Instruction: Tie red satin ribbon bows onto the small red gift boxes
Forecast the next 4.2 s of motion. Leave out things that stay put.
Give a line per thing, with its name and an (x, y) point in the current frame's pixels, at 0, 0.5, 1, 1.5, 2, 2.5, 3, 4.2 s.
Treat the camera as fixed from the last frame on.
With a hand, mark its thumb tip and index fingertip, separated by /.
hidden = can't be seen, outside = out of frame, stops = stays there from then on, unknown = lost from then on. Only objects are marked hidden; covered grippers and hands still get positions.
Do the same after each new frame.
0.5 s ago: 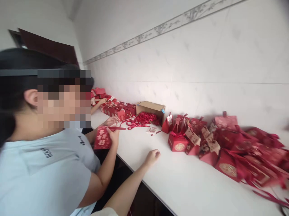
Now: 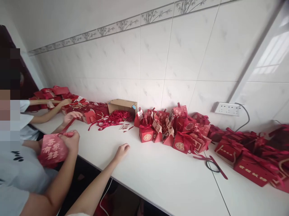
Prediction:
small red gift box with cartoon couple print and ribbon loop: (157, 131) (157, 131) (157, 131) (157, 131) (158, 130) (163, 154) (146, 166) (143, 170)
left hand: (130, 146)/(130, 149) (130, 145)/(129, 148) (130, 145)/(131, 148) (130, 146)/(132, 148) (132, 147)/(133, 149) (132, 146)/(132, 149) (137, 149)/(140, 146) (146, 150)/(146, 153)

